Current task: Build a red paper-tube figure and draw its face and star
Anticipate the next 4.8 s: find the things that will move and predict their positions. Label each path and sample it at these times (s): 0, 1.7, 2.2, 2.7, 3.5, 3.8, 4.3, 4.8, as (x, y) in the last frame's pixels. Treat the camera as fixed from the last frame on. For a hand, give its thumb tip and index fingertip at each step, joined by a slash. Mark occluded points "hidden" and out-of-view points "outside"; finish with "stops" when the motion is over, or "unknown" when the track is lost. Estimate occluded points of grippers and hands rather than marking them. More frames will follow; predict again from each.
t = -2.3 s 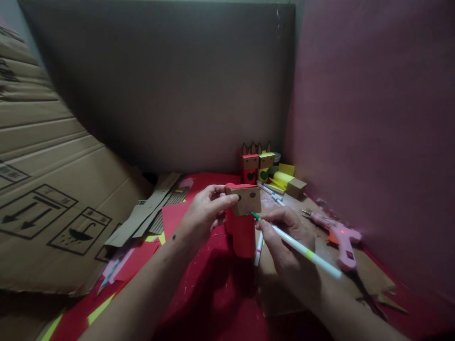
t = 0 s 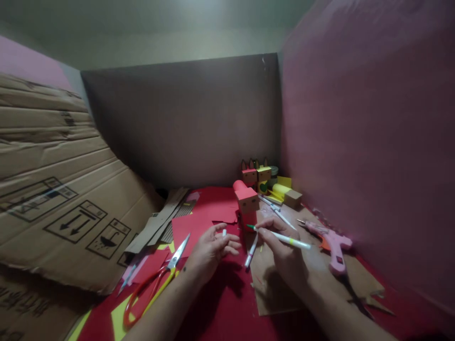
red paper-tube figure with cardboard face: (246, 206) (246, 206) (246, 206) (246, 206) (246, 206) (248, 206) (241, 205) (217, 209)
white marker with green tip: (281, 238) hidden hidden (311, 228) (288, 227) (275, 218) (279, 220) (280, 230)
thin white marker: (252, 250) (252, 250) (255, 234) (270, 231) stops
small white marker cap: hidden (265, 268) (271, 258) hidden hidden hidden hidden hidden
left hand: (237, 236)/(230, 227) (261, 270)/(261, 274) (265, 261)/(268, 263) (282, 253)/(285, 254) (223, 232)/(223, 227) (254, 226)/(249, 212) (254, 228)/(253, 209) (231, 225)/(234, 211)

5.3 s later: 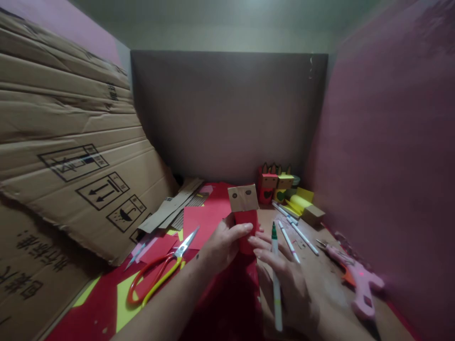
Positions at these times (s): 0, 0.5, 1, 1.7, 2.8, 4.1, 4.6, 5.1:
red paper-tube figure with cardboard face: (244, 216) (255, 217) (256, 219) (256, 221) (260, 219) (265, 218) (266, 219) (260, 221)
white marker with green tip: (276, 275) (282, 251) (281, 250) (283, 249) (285, 248) hidden hidden hidden
left hand: (255, 227)/(256, 216) (263, 234)/(257, 219) (267, 239)/(265, 226) (266, 240)/(264, 224) (265, 233)/(264, 220) (276, 260)/(267, 230) (277, 255)/(268, 232) (269, 252)/(265, 231)
right hand: (263, 267)/(255, 254) (258, 244)/(266, 228) (258, 244)/(267, 232) (257, 246)/(267, 230) (258, 244)/(270, 230) unknown

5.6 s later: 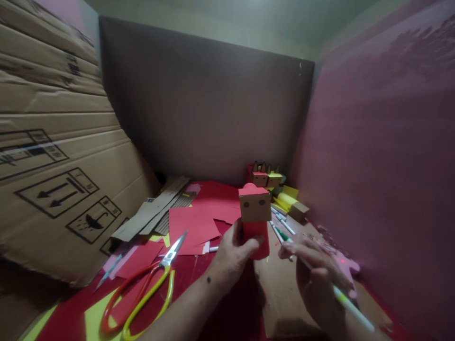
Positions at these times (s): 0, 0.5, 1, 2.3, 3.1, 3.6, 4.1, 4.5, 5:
white marker with green tip: (327, 283) (317, 273) (314, 269) (308, 265) (308, 267) (308, 268) (315, 264) (314, 264) (315, 267)
left hand: (261, 236)/(260, 225) (269, 236)/(267, 226) (269, 238)/(266, 226) (273, 239)/(267, 226) stops
right hand: (316, 267)/(290, 247) (295, 257)/(285, 246) (289, 252)/(284, 245) (282, 247)/(281, 240) (283, 249)/(280, 247) (283, 251)/(280, 251) (290, 246)/(287, 241) (288, 245)/(286, 241) (289, 246)/(286, 245)

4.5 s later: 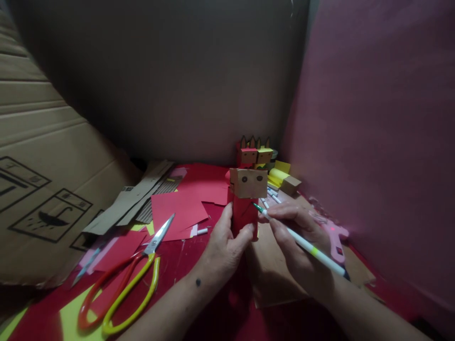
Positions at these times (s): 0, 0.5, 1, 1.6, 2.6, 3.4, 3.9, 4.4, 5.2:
white marker with green tip: (301, 241) (302, 244) (303, 246) (307, 246) (288, 242) (292, 242) (300, 239) stops
right hand: (274, 222)/(271, 219) (274, 224)/(271, 223) (273, 224)/(271, 228) (276, 224)/(272, 226) (265, 228)/(261, 224) (268, 226)/(264, 224) (273, 219)/(270, 221) (272, 216)/(270, 217) (272, 219)/(270, 223)

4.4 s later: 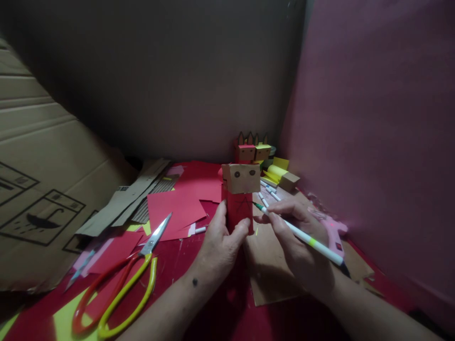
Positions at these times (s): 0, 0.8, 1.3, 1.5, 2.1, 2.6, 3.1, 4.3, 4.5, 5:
white marker with green tip: (299, 233) (298, 236) (294, 243) (291, 245) (285, 248) (289, 245) (286, 244) (289, 244) stops
left hand: (254, 214)/(249, 200) (252, 214)/(249, 204) (251, 215)/(247, 203) (252, 215)/(247, 204) (251, 219)/(246, 201) (252, 221)/(249, 205) (251, 223)/(247, 203) (253, 217)/(247, 201) (251, 216)/(246, 204) (249, 214)/(243, 204)
right hand: (270, 214)/(269, 215) (270, 216)/(268, 220) (265, 225)/(264, 226) (264, 226)/(262, 229) (262, 230)/(256, 232) (264, 229)/(260, 226) (262, 228)/(259, 225) (264, 228)/(259, 227) (264, 228)/(260, 224) (266, 224)/(263, 228)

